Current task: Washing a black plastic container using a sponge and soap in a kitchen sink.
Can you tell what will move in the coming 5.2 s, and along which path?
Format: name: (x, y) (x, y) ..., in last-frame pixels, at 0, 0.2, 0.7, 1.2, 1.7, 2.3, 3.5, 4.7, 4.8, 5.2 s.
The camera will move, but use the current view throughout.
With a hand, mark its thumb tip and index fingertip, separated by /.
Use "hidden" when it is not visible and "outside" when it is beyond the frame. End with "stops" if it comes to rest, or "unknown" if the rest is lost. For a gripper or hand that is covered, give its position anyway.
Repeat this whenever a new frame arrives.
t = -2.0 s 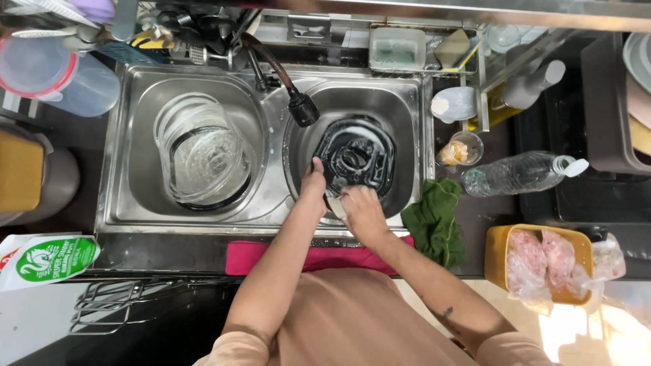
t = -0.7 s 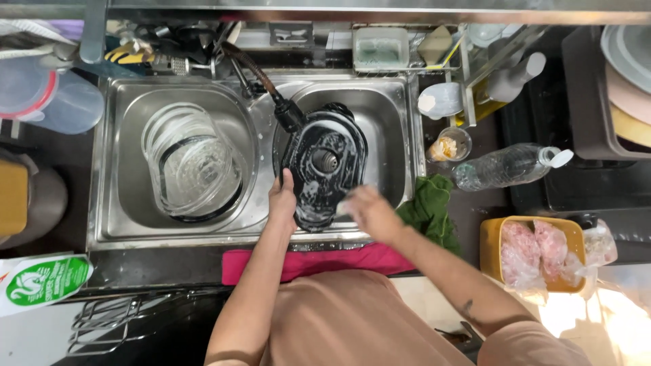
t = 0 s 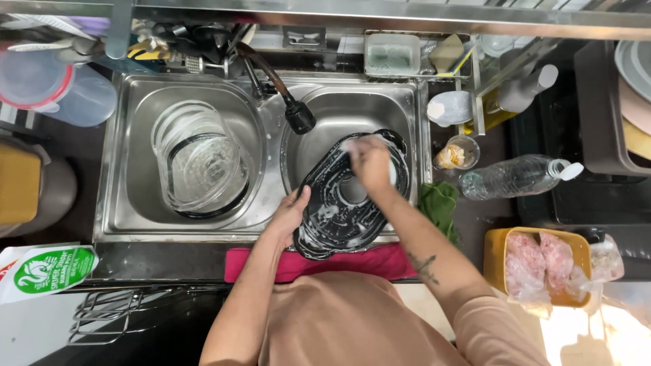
black oval plastic container lid: (351, 193) (345, 192) (338, 184) (335, 201) (334, 198) (323, 186) (324, 203) (374, 166) (363, 165) (362, 159)
small beige sponge: (352, 147) (313, 181) (312, 221) (384, 158) (331, 154) (341, 223) (375, 150) hidden hidden (382, 190)
left hand: (312, 182)/(315, 184) (301, 180)/(309, 182) (301, 175)/(300, 180) (296, 190)/(300, 190) (295, 188)/(302, 187) (288, 179)/(291, 178) (291, 209)/(294, 194) (329, 205)/(338, 178) (324, 193)/(321, 173) (342, 141)/(354, 141)
right hand: (346, 146)/(347, 148) (309, 185)/(307, 183) (306, 225)/(312, 230) (380, 162)/(381, 160) (323, 154)/(326, 154) (334, 232)/(335, 233) (367, 149)/(371, 150) (413, 147)/(376, 139) (403, 146)/(384, 142) (370, 187)/(375, 166)

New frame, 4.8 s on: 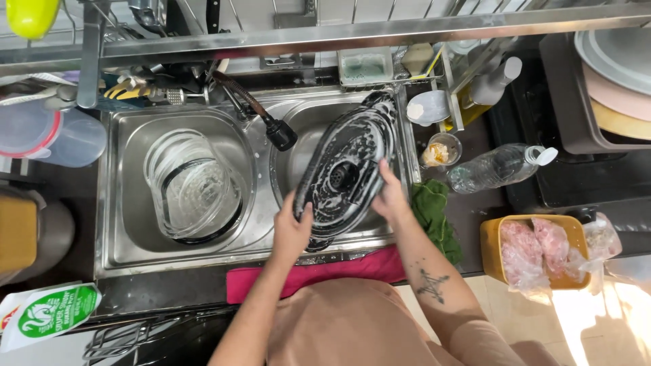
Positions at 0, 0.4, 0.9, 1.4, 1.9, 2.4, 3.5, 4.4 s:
black oval plastic container lid: (345, 173) (341, 168) (355, 180) (339, 182) (331, 179) (331, 185) (313, 202) (309, 171)
small beige sponge: hidden (366, 195) (351, 202) (335, 209) (356, 210) (369, 208) (323, 166) (377, 187)
left hand: (310, 205)/(305, 185) (317, 153)/(333, 151) (338, 177)/(342, 169) (278, 184)/(306, 177) (272, 190)/(294, 178) (268, 198)/(291, 182) (257, 194)/(266, 206) (250, 171)/(269, 169)
right hand: (381, 151)/(363, 149) (354, 194)/(356, 173) (348, 154)/(345, 134) (335, 219)/(335, 210) (352, 223)/(350, 209) (375, 209)/(367, 206) (328, 173)/(317, 173) (369, 191)/(368, 187)

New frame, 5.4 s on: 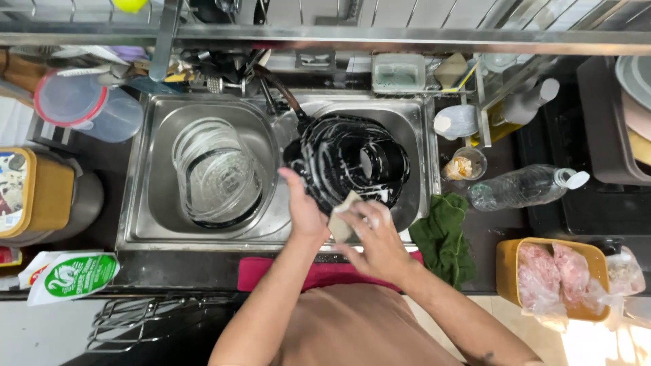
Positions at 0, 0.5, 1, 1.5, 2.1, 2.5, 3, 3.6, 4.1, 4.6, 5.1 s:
black oval plastic container lid: (348, 164) (365, 185) (359, 187) (330, 185) (316, 173) (302, 169) (351, 179) (349, 165) (350, 166) (341, 165) (355, 180)
small beige sponge: (345, 217) (328, 167) (321, 162) (408, 140) (409, 154) (398, 153) (430, 156) (391, 147) (374, 158) (397, 159) (365, 188)
left hand: (281, 174)/(321, 155) (314, 173)/(342, 168) (320, 174)/(336, 180) (257, 188)/(260, 203) (217, 177)/(246, 161) (208, 178)/(232, 161) (276, 202)/(286, 185) (324, 160)/(330, 164) (334, 160)/(339, 177) (310, 160)/(316, 180) (344, 164)/(344, 186)
right hand: (335, 245)/(338, 215) (323, 188)/(322, 176) (326, 186)/(317, 178) (409, 142)/(410, 145) (413, 148)/(406, 143) (395, 161)/(390, 153) (429, 148)/(421, 145) (378, 155)/(381, 149) (372, 162)/(372, 152) (431, 155)/(397, 142) (361, 198)/(367, 201)

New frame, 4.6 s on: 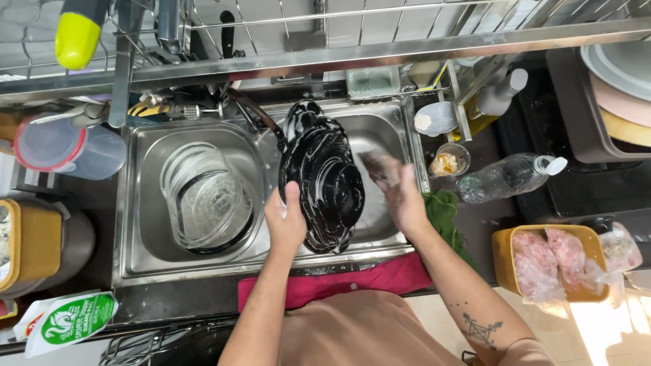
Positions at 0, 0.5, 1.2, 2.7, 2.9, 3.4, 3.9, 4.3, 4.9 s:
black oval plastic container lid: (320, 180) (336, 194) (358, 185) (337, 178) (344, 186) (345, 189) (344, 188) (345, 193) (342, 202)
small beige sponge: (376, 167) (347, 200) (356, 233) (351, 201) (357, 213) (366, 167) (361, 187) (363, 197) (345, 192)
left hand: (289, 180)/(298, 198) (323, 180)/(326, 201) (353, 221)/(342, 224) (301, 185)/(305, 192) (312, 193)/(313, 199) (304, 202)/(314, 204) (312, 197)/(323, 209) (314, 195)/(322, 203) (314, 182)/(324, 187)
right hand: (408, 159)/(375, 149) (344, 211)/(351, 212) (360, 220)/(360, 221) (344, 216)/(345, 203) (358, 216)/(365, 214) (353, 169)/(356, 168) (354, 190)/(353, 186) (364, 206)/(358, 213) (349, 199)/(334, 198)

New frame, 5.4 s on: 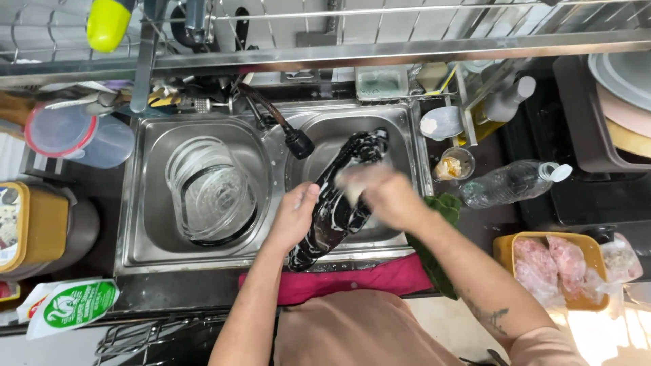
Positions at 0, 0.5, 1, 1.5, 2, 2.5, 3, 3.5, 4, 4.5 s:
black oval plastic container lid: (337, 200) (341, 205) (348, 203) (351, 176) (366, 158) (355, 166) (355, 201) (349, 203) (326, 220) (330, 204)
small beige sponge: (352, 184) (389, 164) (374, 157) (394, 193) (351, 204) (396, 201) (410, 143) (371, 186) (402, 172) (417, 152)
left hand: (315, 187)/(319, 191) (317, 195)/(319, 199) (326, 190)/(329, 200) (311, 181)/(313, 185) (324, 161)/(334, 161) (310, 158)/(319, 157) (327, 189)/(331, 189) (328, 187)/(333, 192) (288, 206)/(290, 207) (279, 198)/(284, 203)
right hand: (355, 194)/(340, 191) (394, 162)/(383, 159) (376, 167)/(363, 159) (388, 200)/(383, 194) (359, 214)/(352, 194) (393, 204)/(389, 200) (411, 148)/(407, 144) (366, 194)/(365, 192) (404, 172)/(390, 164) (413, 162)/(405, 159)

